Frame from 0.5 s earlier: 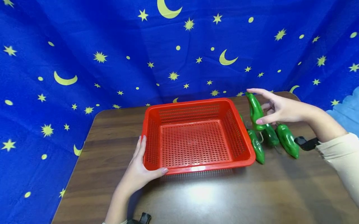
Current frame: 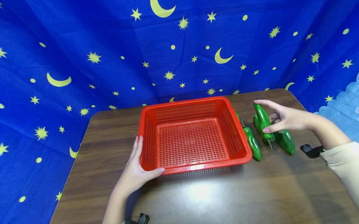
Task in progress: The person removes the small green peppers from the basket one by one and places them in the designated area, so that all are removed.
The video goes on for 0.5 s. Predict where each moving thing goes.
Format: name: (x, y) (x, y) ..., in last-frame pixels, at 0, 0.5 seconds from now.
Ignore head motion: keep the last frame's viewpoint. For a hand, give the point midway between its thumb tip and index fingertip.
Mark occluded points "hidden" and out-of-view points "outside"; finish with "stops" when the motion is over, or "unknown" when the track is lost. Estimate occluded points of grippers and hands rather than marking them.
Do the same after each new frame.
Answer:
small green pepper: (265, 123) (264, 136)
right hand: (258, 115) (256, 132)

